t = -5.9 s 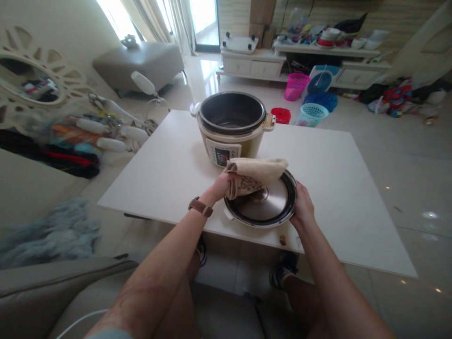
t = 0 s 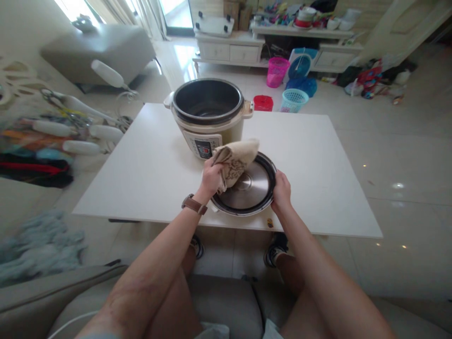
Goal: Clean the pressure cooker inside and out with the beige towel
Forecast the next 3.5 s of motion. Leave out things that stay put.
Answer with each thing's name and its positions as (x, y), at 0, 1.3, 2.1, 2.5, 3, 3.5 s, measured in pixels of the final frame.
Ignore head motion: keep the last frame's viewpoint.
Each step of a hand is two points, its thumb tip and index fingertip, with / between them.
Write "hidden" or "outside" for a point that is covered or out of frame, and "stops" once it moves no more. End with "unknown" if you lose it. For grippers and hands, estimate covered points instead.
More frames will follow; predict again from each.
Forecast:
beige patterned towel: (235, 160) (240, 157) (255, 194) (238, 173) (261, 180) (235, 162)
round pressure cooker lid: (244, 184) (243, 184) (241, 182) (242, 184) (241, 182) (255, 184)
left hand: (227, 163)/(232, 158) (229, 172)/(237, 162) (243, 193)/(247, 195) (234, 172)/(238, 170) (257, 186)/(266, 181) (225, 160)/(233, 155)
right hand: (277, 171)/(273, 170) (277, 170)/(272, 169) (277, 170)/(271, 168) (275, 170)/(272, 170) (275, 172)/(273, 171) (286, 171)/(283, 171)

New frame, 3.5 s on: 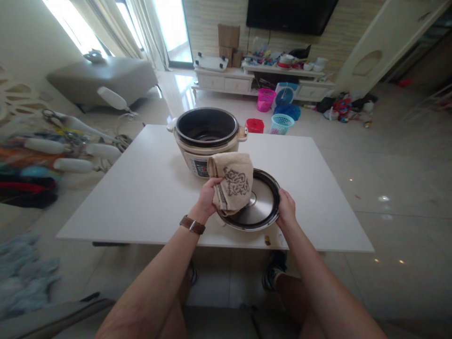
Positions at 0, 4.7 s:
beige patterned towel: (232, 181) (205, 192)
left hand: (223, 179)/(231, 175) (200, 186)/(204, 181)
right hand: (279, 189)/(276, 188) (276, 173)/(294, 184)

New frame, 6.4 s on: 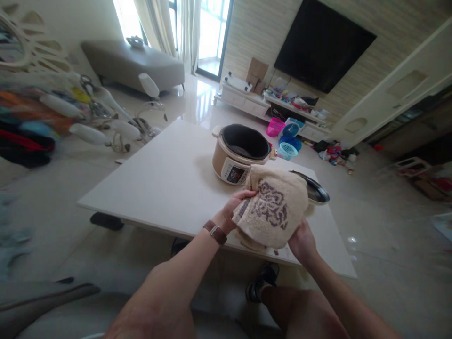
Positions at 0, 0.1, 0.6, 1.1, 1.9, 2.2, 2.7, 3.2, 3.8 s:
beige patterned towel: hidden (275, 212) (309, 210) (247, 213) (260, 209) (260, 212) (263, 213) stops
gold and black inner pot: (253, 241) (253, 241) (253, 241) (269, 210) (287, 209) (285, 206) (293, 206) (289, 208) (289, 202)
right hand: (299, 215)/(279, 216) (310, 216)/(286, 216) (318, 212)/(314, 201) (250, 225)/(243, 219) (260, 220)/(252, 210) (269, 221)/(260, 216) (264, 225)/(254, 218) (273, 221)/(263, 212) (266, 224)/(257, 218)

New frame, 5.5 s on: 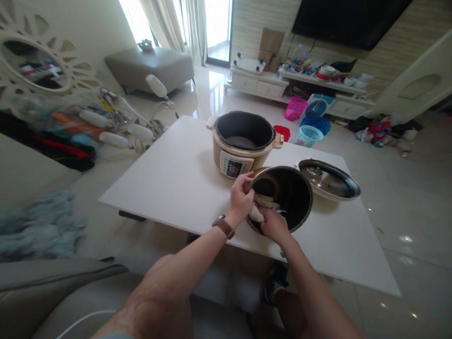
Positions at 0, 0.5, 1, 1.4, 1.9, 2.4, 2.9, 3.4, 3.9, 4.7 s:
gold and black inner pot: (278, 199) (275, 203) (285, 204) (280, 203) (278, 207) (285, 204) (291, 208) (277, 200) (277, 205) (287, 207)
left hand: (252, 190)/(256, 183) (249, 195)/(261, 174) (255, 200)/(266, 180) (255, 190)/(254, 181) (250, 193)/(263, 177) (258, 191)/(265, 179) (266, 194)/(273, 185) (251, 191)/(254, 176) (250, 192)/(260, 177) (261, 193)/(267, 183)
right hand: (265, 223)/(254, 213) (271, 222)/(260, 215) (265, 217)/(255, 204) (265, 226)/(255, 216) (266, 224)/(256, 217) (259, 217)/(250, 209) (268, 222)/(258, 211) (266, 226)/(258, 220) (266, 223)/(259, 217) (265, 222)/(256, 213)

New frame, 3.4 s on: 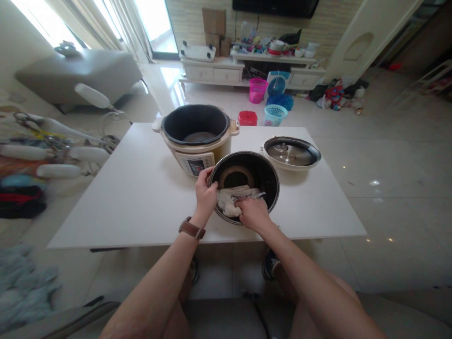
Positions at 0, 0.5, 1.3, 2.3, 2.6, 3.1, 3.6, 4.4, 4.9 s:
gold and black inner pot: (244, 186) (244, 192) (252, 191) (248, 192) (247, 190) (250, 188) (247, 185) (248, 191) (246, 187)
left hand: (217, 184)/(216, 169) (216, 186)/(221, 168) (225, 184)/(228, 173) (219, 188)/(225, 172) (220, 185)/(222, 173) (223, 186)/(223, 175) (220, 185)/(219, 174) stops
right hand: (242, 214)/(235, 210) (243, 211)/(236, 206) (241, 210)/(231, 204) (240, 211)/(232, 205) (233, 210)/(222, 205) (236, 209)/(227, 202) (244, 210)/(239, 208) (236, 210)/(227, 203) (247, 211)/(240, 209)

